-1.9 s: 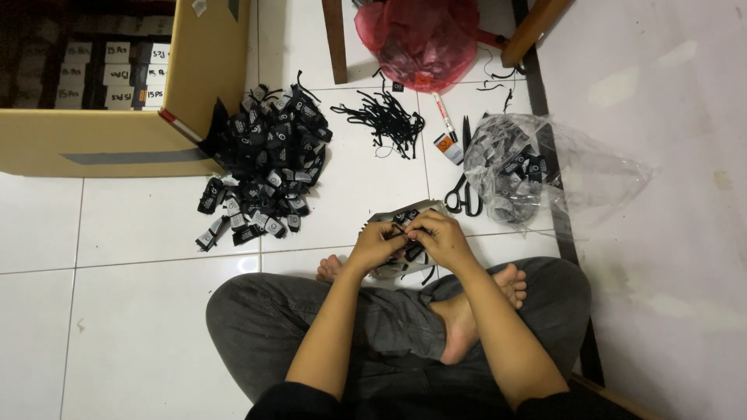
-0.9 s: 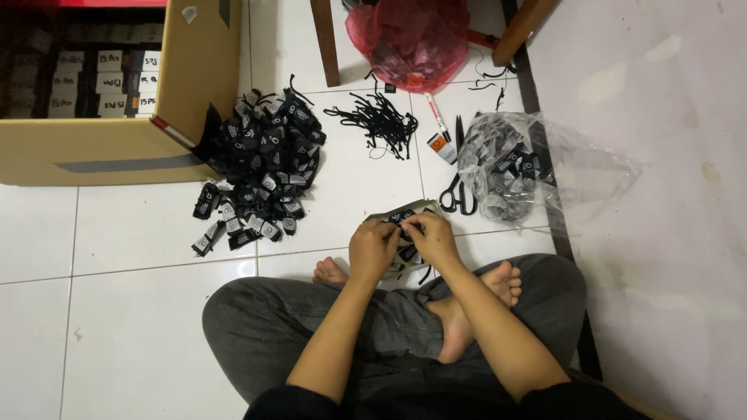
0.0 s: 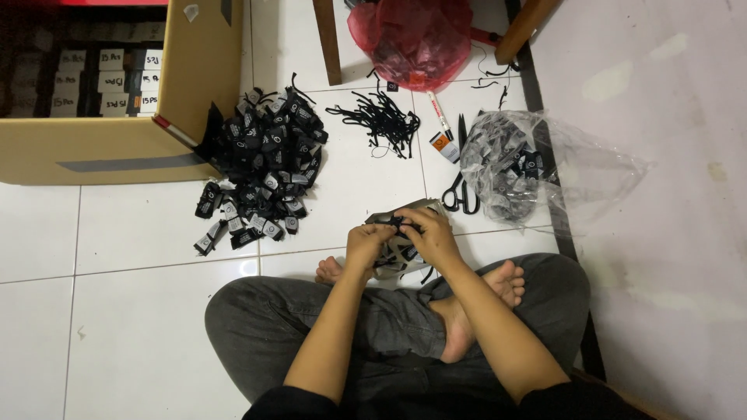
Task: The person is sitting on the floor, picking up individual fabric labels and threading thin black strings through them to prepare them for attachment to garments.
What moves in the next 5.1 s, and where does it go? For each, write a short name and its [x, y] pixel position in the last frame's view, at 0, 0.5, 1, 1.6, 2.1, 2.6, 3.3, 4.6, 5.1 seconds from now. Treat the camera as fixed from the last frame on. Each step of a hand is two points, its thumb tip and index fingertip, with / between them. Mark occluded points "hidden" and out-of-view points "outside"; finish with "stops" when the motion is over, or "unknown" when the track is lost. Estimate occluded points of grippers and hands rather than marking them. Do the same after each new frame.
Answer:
left hand: [392, 232]/[392, 231] [392, 236]/[391, 235] [394, 232]/[396, 229] [394, 230]/[396, 228] [394, 227]/[395, 223] [396, 228]/[394, 224] [382, 217]/[380, 216] [386, 220]/[383, 219] [384, 226]/[383, 226]
right hand: [402, 229]/[395, 214] [403, 228]/[393, 227] [405, 227]/[400, 227] [403, 226]/[399, 218] [402, 226]/[402, 221] [402, 225]/[401, 222] [405, 222]/[404, 221] [412, 215]/[408, 217] [400, 223]/[400, 224]

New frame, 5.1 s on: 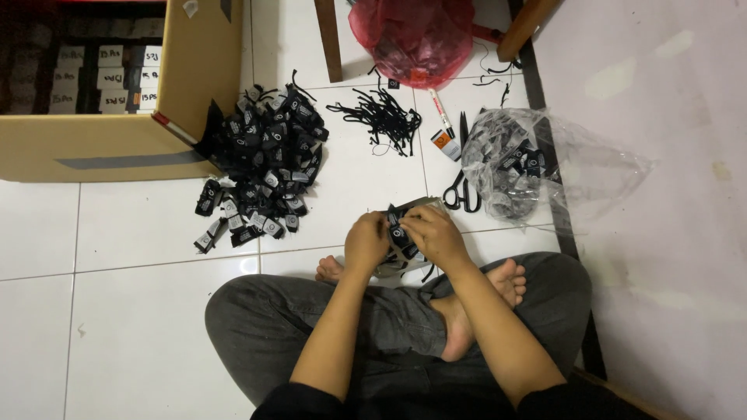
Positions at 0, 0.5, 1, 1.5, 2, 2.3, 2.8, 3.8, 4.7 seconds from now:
left hand: [386, 226]/[386, 225] [390, 233]/[394, 236] [390, 225]/[391, 233] [395, 232]/[394, 235] [397, 238]/[397, 237] [396, 232]/[397, 230] [392, 230]/[393, 230] [393, 224]/[394, 223] [387, 220]/[388, 217]

